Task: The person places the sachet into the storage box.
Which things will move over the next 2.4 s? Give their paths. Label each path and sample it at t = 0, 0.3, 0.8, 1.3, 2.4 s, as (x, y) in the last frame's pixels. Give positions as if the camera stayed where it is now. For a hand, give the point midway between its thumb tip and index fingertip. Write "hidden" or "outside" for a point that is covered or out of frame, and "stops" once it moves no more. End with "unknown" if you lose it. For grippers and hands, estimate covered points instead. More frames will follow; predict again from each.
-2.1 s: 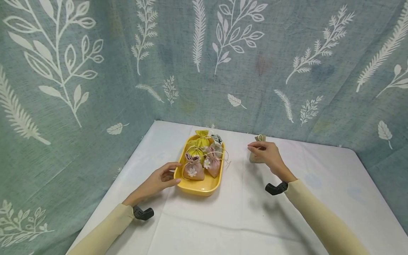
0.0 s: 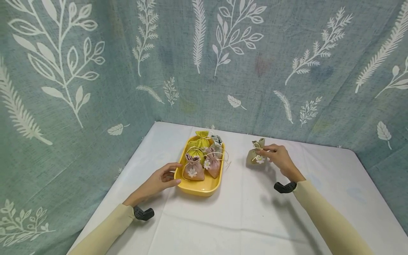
olive-beige sachet with white flower: (256, 154) (253, 155) (248, 156) (240, 157) (216, 166)
right hand: (250, 150) (246, 151) (240, 152) (233, 153) (208, 161)

